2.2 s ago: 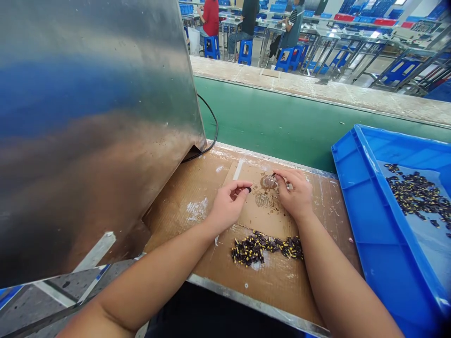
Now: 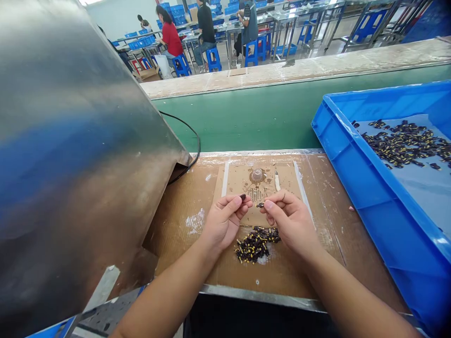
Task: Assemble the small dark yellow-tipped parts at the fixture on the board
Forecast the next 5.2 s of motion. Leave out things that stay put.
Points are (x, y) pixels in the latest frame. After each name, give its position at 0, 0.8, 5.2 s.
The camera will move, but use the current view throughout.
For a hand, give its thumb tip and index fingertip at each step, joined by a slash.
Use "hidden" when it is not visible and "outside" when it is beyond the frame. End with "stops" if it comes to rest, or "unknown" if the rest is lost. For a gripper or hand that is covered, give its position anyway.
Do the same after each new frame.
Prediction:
small dark yellow-tipped part: (261, 205) (252, 205) hidden
right hand: (264, 202)/(264, 204) (256, 213)/(252, 204) outside

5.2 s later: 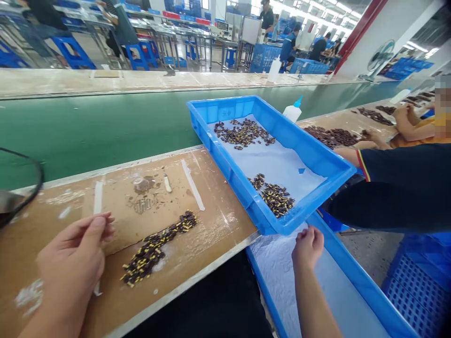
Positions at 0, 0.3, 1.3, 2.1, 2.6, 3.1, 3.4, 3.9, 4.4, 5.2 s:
small dark yellow-tipped part: hidden hidden hidden (133, 168) (133, 177) (132, 178) (131, 179) (126, 177) (117, 176) (123, 203)
small dark brown cap piece: hidden hidden hidden hidden (77, 209) (94, 210) (97, 211) (95, 209) (91, 211) (91, 214)
left hand: (111, 217)/(107, 215) (97, 222)/(96, 237) unknown
right hand: (310, 224)/(304, 226) (234, 283)/(230, 281) unknown

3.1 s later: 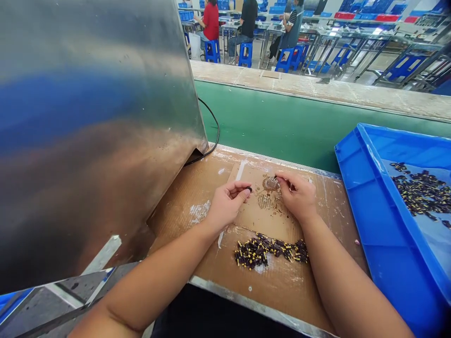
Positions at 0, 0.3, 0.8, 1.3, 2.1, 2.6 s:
small dark yellow-tipped part: (276, 177) (274, 178) (276, 176) (280, 176) (284, 207) (275, 213)
small dark brown cap piece: (250, 190) (252, 192) (251, 189) (252, 191) (261, 201) (264, 204)
left hand: (251, 191)/(252, 186) (253, 194)/(254, 189) (252, 191)/(252, 187) (254, 192)/(253, 189) (262, 204)/(260, 200) (265, 207)/(259, 208)
right hand: (280, 179)/(275, 175) (279, 180)/(274, 176) (284, 178)/(279, 175) (289, 178)/(288, 176) (289, 207)/(287, 208) (275, 220)/(276, 209)

